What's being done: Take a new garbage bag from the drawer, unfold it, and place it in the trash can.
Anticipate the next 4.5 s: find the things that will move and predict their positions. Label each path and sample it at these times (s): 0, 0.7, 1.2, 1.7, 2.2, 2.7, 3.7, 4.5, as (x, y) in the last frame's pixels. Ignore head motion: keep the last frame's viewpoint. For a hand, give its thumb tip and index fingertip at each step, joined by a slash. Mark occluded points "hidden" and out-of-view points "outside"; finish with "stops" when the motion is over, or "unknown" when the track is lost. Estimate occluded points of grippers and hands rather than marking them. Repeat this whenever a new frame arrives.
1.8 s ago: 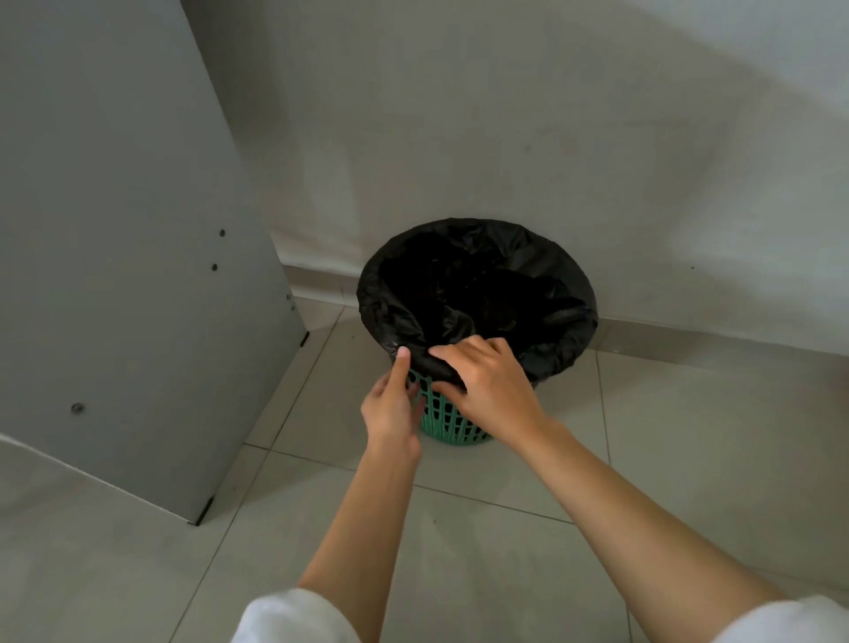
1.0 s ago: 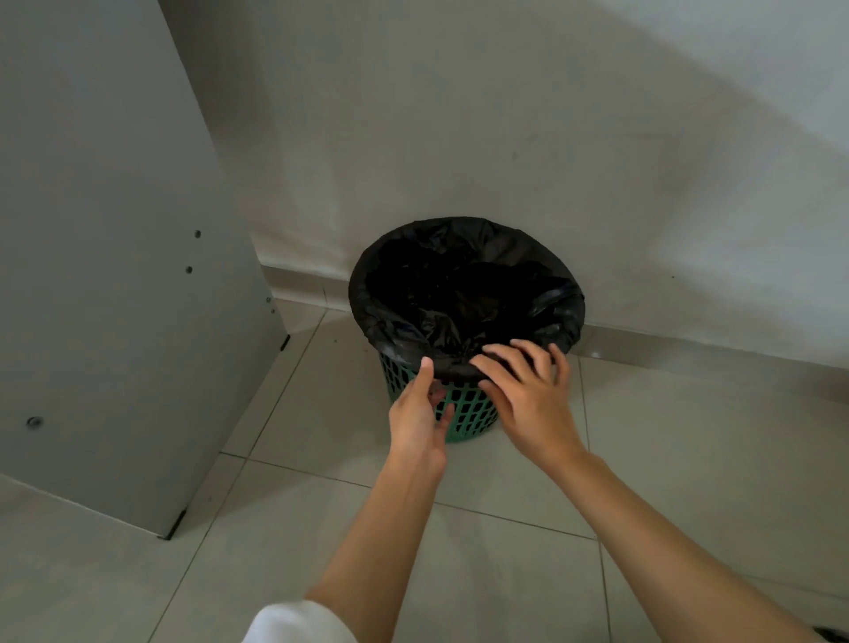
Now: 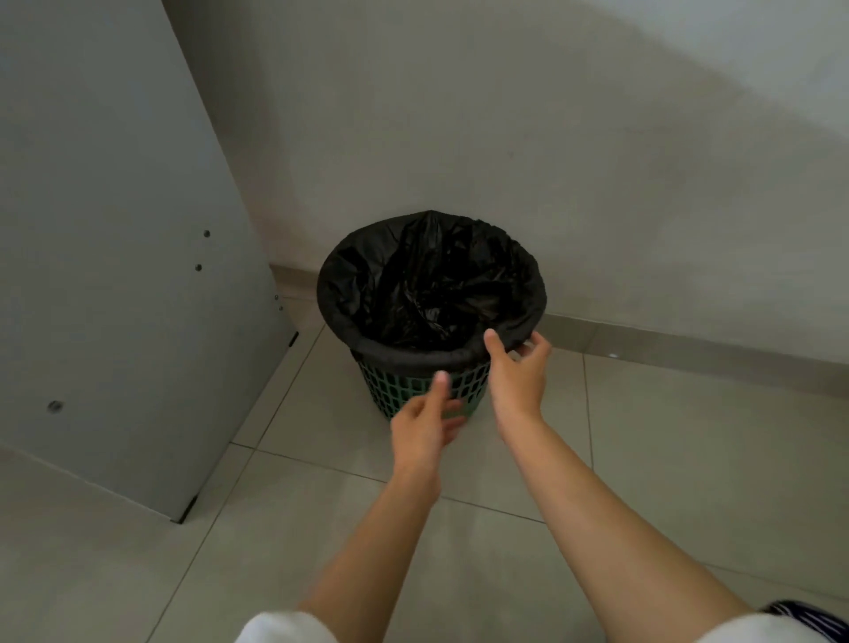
green mesh trash can: (411, 387) (437, 401) (458, 403) (457, 406) (451, 403) (459, 402) (462, 403) (453, 404)
black garbage bag: (432, 286) (449, 290) stops
left hand: (442, 372)/(452, 391) (386, 375)/(392, 376) (427, 371)/(437, 375) (422, 380)/(416, 378) (427, 376)/(424, 376) (437, 373)/(436, 369) (427, 363)/(438, 364) (422, 370)/(427, 371)
right hand: (492, 329)/(523, 329) (439, 358)/(447, 353) (441, 361)/(449, 357) (442, 362)/(448, 356) (441, 357)/(450, 354) stops

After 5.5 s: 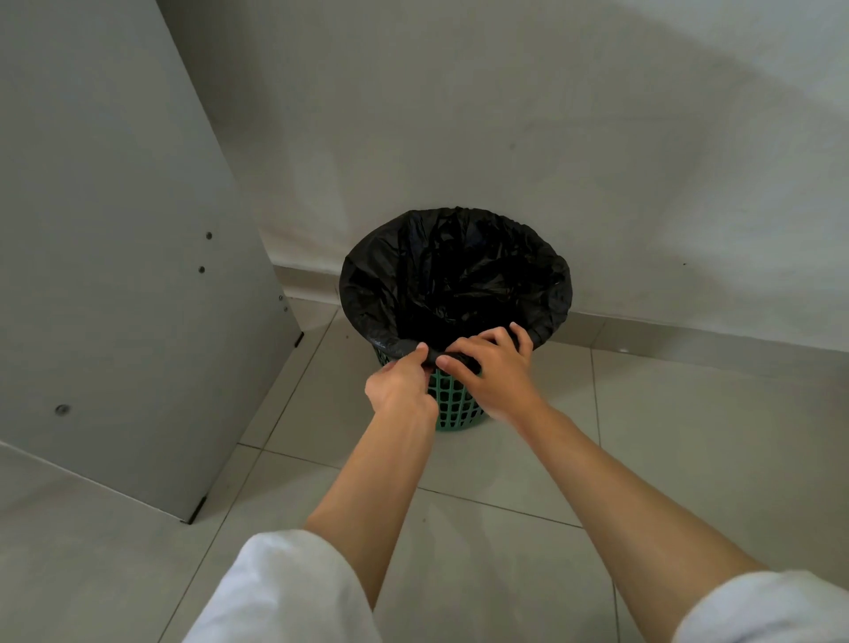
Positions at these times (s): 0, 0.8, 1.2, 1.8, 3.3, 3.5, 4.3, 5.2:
green mesh trash can: (451, 399) (433, 391) (432, 393) (448, 400) (462, 401) stops
black garbage bag: (455, 282) (457, 280) (461, 283) (466, 285) (484, 289) stops
left hand: (434, 349)/(424, 357) (417, 345)/(409, 346) (396, 342)/(396, 354) (410, 338)/(428, 343) (431, 364)/(431, 367) (426, 365)/(414, 371) (414, 342)/(433, 340) (440, 369)/(438, 366)
right hand: (438, 354)/(443, 352) (435, 358)/(440, 337) (444, 366)/(448, 353) (447, 366)/(442, 348) (488, 369)/(482, 355) stops

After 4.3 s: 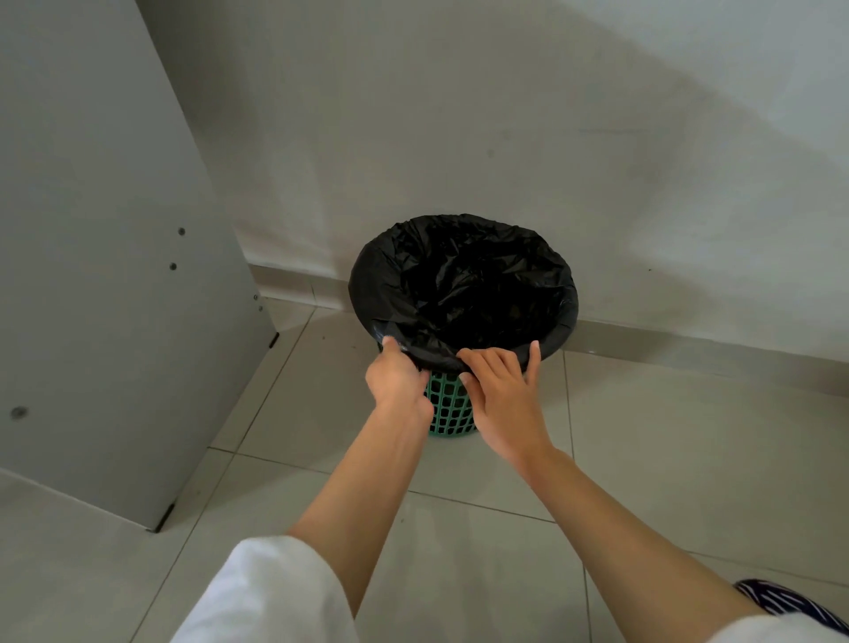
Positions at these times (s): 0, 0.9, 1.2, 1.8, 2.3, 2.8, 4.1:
green mesh trash can: (447, 400) (444, 400) (442, 399) (450, 398) (452, 401) (431, 394) (401, 391)
black garbage bag: (463, 290) (463, 290) (464, 289) (467, 290) (468, 289) (469, 287) (414, 280)
left hand: (395, 342)/(414, 340) (421, 369)/(419, 366) (419, 366)/(419, 366) (420, 343)/(422, 353) (422, 340)/(440, 350) (408, 328)/(413, 344) (365, 337)/(367, 358)
right hand: (467, 370)/(461, 353) (467, 369)/(460, 353) (467, 368)/(461, 353) (465, 369)/(459, 353) (464, 369)/(458, 353) (451, 368)/(456, 338) (424, 365)/(423, 336)

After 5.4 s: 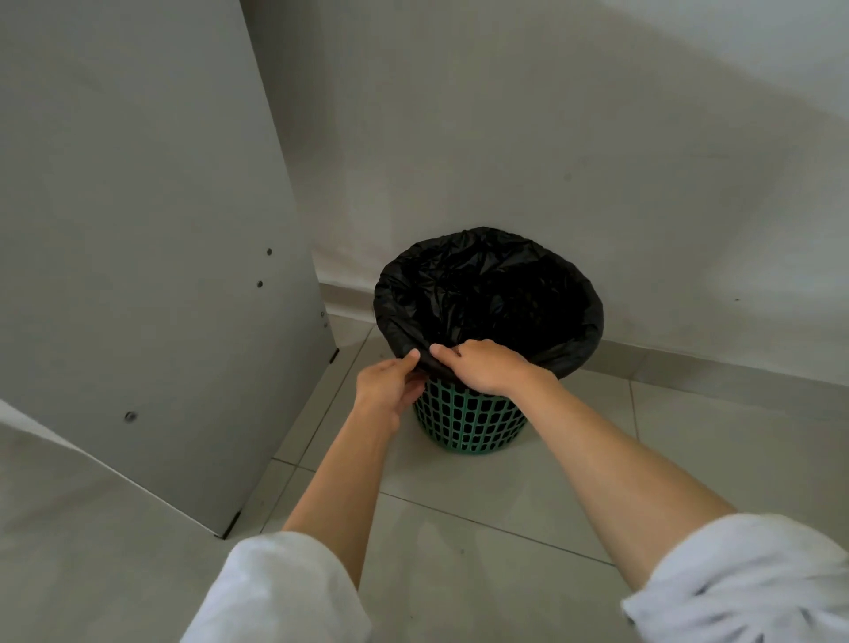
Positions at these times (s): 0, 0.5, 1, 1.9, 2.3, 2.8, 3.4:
green mesh trash can: (463, 412) (464, 417) (458, 415) (468, 419) (483, 420) (508, 425) (518, 423)
black garbage bag: (487, 301) (487, 302) (490, 303) (501, 306) (515, 307) (514, 309) (526, 310)
left hand: (420, 354)/(422, 361) (413, 363)/(418, 362) (411, 359)/(418, 358) (430, 348)/(443, 360) (446, 349)/(453, 360) (466, 363)/(477, 369) (492, 362)/(467, 391)
right hand: (431, 342)/(448, 360) (435, 357)/(446, 368) (436, 360)/(453, 372) (449, 370)/(469, 375) (469, 372)/(486, 380) (500, 384)/(507, 384) (543, 370)/(560, 392)

